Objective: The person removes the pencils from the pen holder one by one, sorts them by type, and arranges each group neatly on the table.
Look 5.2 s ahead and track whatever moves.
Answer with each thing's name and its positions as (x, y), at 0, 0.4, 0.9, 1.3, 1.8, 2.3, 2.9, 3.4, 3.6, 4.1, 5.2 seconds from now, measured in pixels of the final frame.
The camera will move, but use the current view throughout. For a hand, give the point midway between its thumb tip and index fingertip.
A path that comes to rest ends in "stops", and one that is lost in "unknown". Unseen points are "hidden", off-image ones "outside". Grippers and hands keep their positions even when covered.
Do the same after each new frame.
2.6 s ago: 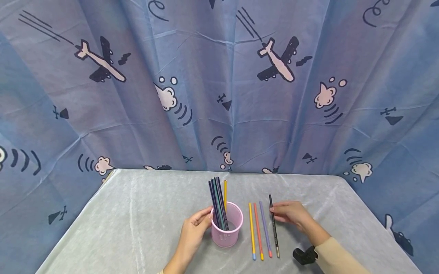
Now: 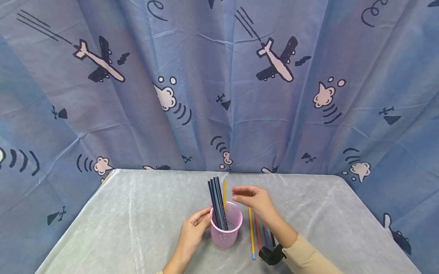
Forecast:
yellow pencil with blue eraser: (225, 202) (225, 202) (225, 202) (225, 201) (231, 195) (241, 188) (257, 180) (269, 186) (272, 190) (278, 198) (282, 218)
right hand: (241, 192) (235, 192) (232, 189) (233, 189) (240, 181) (251, 173) (268, 165) (276, 170) (279, 172) (284, 179) (285, 198)

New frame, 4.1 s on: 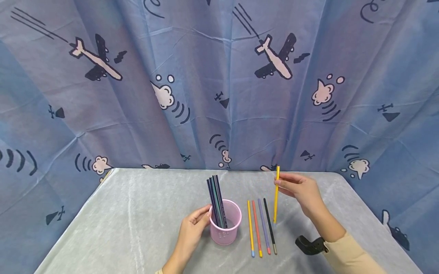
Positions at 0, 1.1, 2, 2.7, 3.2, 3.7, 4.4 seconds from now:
yellow pencil with blue eraser: (276, 196) (280, 216) (280, 223) (276, 226) stops
right hand: (283, 177) (284, 195) (283, 204) (278, 208) (280, 210) (282, 202) (261, 198)

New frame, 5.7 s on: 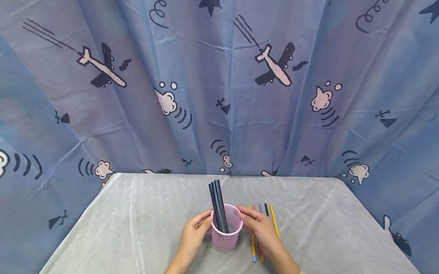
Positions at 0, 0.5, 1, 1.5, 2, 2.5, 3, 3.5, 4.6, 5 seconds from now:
dark blue pencil with white eraser: (214, 209) (214, 209) (214, 209) (214, 209) (214, 209) (214, 209) (214, 209) (214, 208) (214, 207) (212, 199)
left hand: (220, 212) (221, 212) (220, 212) (221, 213) (221, 213) (220, 213) (219, 199) (221, 194) (219, 191) (216, 182)

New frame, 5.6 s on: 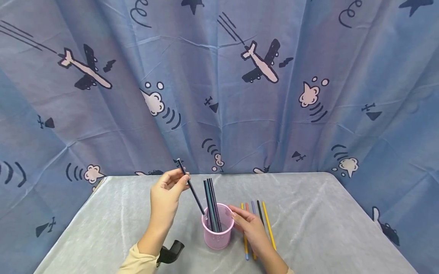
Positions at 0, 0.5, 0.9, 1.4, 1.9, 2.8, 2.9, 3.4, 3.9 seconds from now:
dark blue pencil with white eraser: (192, 190) (187, 192) (186, 202) (186, 215) (187, 222) (184, 231) stops
left hand: (195, 174) (191, 176) (193, 182) (195, 192) (198, 199) (198, 210) (197, 211) (196, 213) (196, 215)

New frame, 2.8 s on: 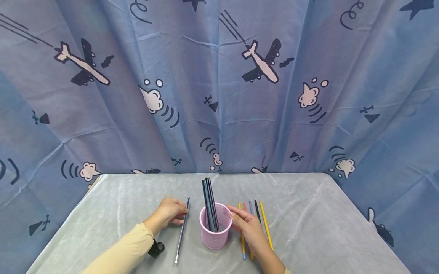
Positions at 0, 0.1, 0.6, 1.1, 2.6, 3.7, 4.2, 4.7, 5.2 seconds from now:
dark blue pencil with white eraser: (207, 206) (207, 206) (207, 206) (207, 206) (207, 206) (208, 206) (208, 205) (206, 202) (203, 197)
left hand: (196, 209) (195, 211) (194, 213) (194, 215) (213, 193) (215, 193) (214, 191) (212, 186) (208, 179)

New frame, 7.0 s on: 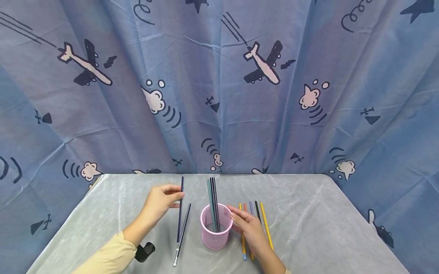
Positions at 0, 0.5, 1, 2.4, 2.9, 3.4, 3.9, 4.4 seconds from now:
dark blue pencil with white eraser: (180, 212) (176, 221) (177, 224) (173, 231) (173, 236) (173, 236) (173, 236) hidden
left hand: (191, 191) (192, 198) (192, 204) (188, 214) (188, 209) (204, 194) (215, 194) (218, 193)

